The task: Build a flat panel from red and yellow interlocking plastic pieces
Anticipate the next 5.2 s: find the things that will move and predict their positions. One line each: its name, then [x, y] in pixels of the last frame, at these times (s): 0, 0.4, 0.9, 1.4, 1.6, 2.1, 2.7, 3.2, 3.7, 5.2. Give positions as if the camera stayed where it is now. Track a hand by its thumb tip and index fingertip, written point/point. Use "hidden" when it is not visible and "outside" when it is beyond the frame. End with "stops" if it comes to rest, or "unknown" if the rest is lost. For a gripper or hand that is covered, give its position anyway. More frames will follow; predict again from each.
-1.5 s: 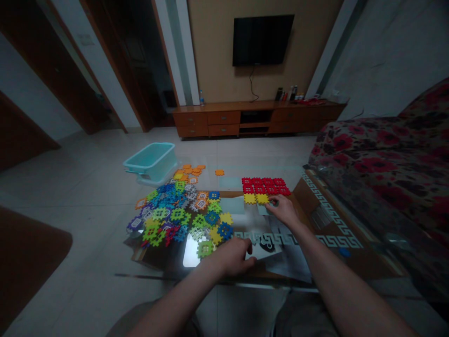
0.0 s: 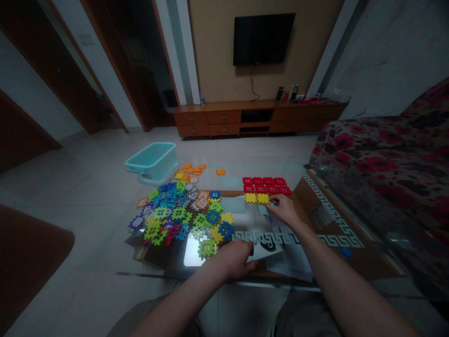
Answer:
yellow interlocking square piece: [216, 235] [216, 235] [216, 235] [216, 235] [216, 235] [216, 235] [216, 235] [216, 235] [216, 235] [210, 211]
left hand: [257, 264]/[253, 257] [257, 266]/[253, 257] [257, 266]/[253, 257] [257, 267]/[253, 257] [257, 267]/[253, 257] [257, 268]/[252, 258] [237, 249]/[234, 242] [189, 218]/[187, 214] [205, 229]/[204, 221] [209, 218]/[208, 207]
right hand: [267, 203]/[270, 200] [268, 203]/[270, 200] [268, 203]/[270, 200] [268, 203]/[269, 200] [268, 203]/[269, 200] [268, 204]/[270, 200] [277, 213]/[278, 214] [254, 248]/[259, 251] [255, 253]/[260, 254] [249, 245]/[252, 244]

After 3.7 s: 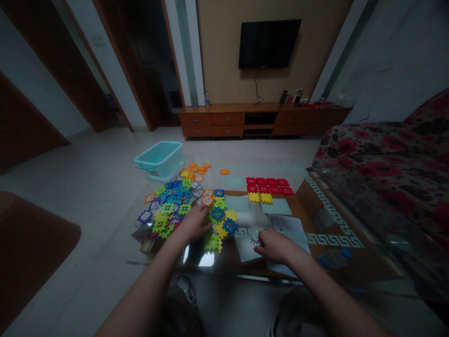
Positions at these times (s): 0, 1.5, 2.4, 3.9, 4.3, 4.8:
yellow interlocking square piece: [220, 229] [216, 206] [244, 219] [241, 229] [239, 228] [244, 223]
lime green interlocking piece: [213, 242] [213, 242] [216, 242] [223, 226] [224, 224] [209, 214]
left hand: [210, 224]/[210, 217] [215, 213]/[214, 203] [219, 256]/[220, 230] [215, 218]/[220, 216] [223, 217]/[225, 214] [205, 210]/[208, 207]
right hand: [258, 249]/[263, 250] [252, 240]/[255, 240] [250, 221]/[252, 218] [244, 225]/[244, 227] [242, 225]/[243, 226] [247, 220]/[248, 220]

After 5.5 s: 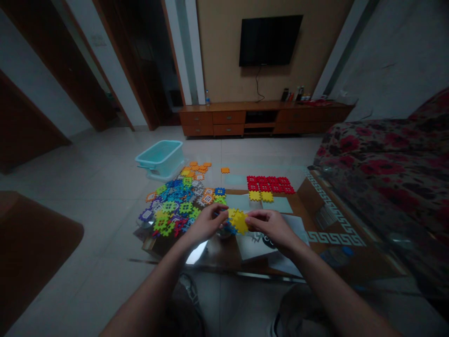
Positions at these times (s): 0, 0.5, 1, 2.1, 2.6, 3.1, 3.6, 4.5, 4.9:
yellow interlocking square piece: [241, 223] [238, 228] [247, 214] [241, 215] [242, 216] [239, 220] [238, 223] stops
yellow interlocking square piece: [235, 217] [234, 223] [229, 209] [238, 214] [240, 216] [238, 220] [236, 223] stops
left hand: [228, 212]/[229, 210] [236, 215]/[235, 224] [226, 203]/[226, 203] [236, 216]/[236, 206] [238, 220]/[237, 207] [240, 223]/[234, 210] [241, 223]/[233, 215] [242, 221]/[240, 225] [243, 222]/[239, 229]
right hand: [245, 219]/[245, 219] [241, 223]/[242, 222] [251, 210]/[253, 210] [247, 216]/[247, 207] [245, 217]/[243, 209] [242, 219]/[241, 212] [240, 233]/[235, 212] [242, 235]/[236, 216] [241, 234]/[237, 217]

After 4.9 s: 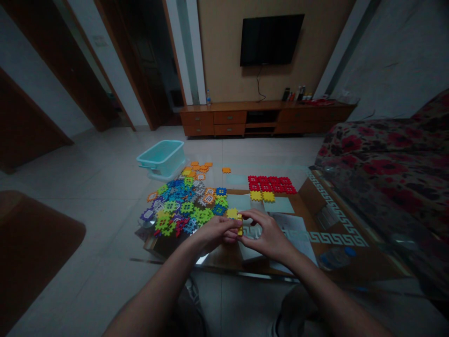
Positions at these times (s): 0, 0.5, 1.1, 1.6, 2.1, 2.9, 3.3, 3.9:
yellow interlocking square piece: [240, 226] [240, 224] [241, 225] [240, 226] [240, 224] [238, 217] stops
left hand: [245, 222]/[241, 229] [244, 222]/[240, 231] [243, 222]/[240, 232] [245, 224]/[239, 232] [240, 219]/[240, 223] [232, 212]/[243, 216] stops
right hand: [243, 234]/[238, 217] [243, 234]/[239, 216] [243, 234]/[238, 217] [242, 235]/[238, 217] [242, 234]/[239, 210] [248, 226]/[244, 215] stops

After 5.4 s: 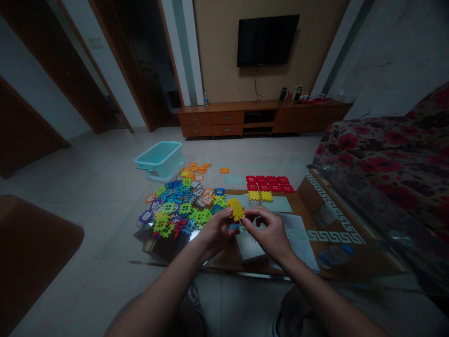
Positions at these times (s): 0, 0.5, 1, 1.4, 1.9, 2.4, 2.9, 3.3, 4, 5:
yellow interlocking square piece: [236, 210] [237, 210] [237, 210] [238, 210] [237, 210] [241, 203] [286, 187] [281, 194] stops
left hand: [232, 209]/[239, 209] [234, 210]/[239, 209] [233, 210]/[239, 209] [233, 210]/[239, 210] [232, 211]/[238, 210] [228, 206]/[237, 208] [226, 205]/[239, 206] [228, 202]/[241, 205] stops
right hand: [244, 219]/[243, 215] [244, 218]/[244, 216] [245, 218]/[244, 216] [245, 218]/[245, 216] [246, 218]/[245, 216] [251, 211]/[251, 210] [291, 194]/[294, 195] [286, 199]/[288, 200] stops

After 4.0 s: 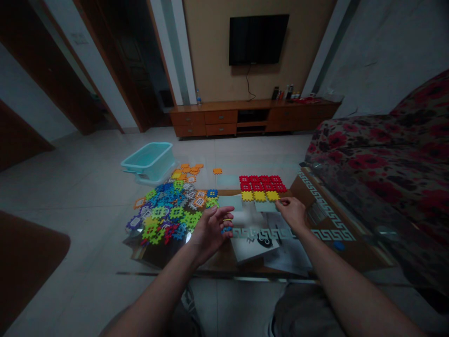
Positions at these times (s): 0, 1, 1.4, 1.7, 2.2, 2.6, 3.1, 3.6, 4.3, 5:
left hand: [218, 207]/[232, 209] [215, 205]/[231, 208] [214, 205]/[230, 207] [214, 205]/[230, 207] [213, 205]/[231, 207] [213, 206]/[230, 208] [215, 207]/[231, 208] [215, 208]/[230, 208] [215, 208]/[231, 208] [223, 227]/[221, 219]
right hand: [278, 201]/[280, 201] [277, 201]/[280, 201] [277, 201]/[280, 201] [277, 201]/[280, 202] [277, 201]/[280, 202] [277, 201]/[280, 202] [277, 201]/[280, 202] [277, 202]/[280, 202] [277, 202]/[280, 202] [273, 211]/[273, 215]

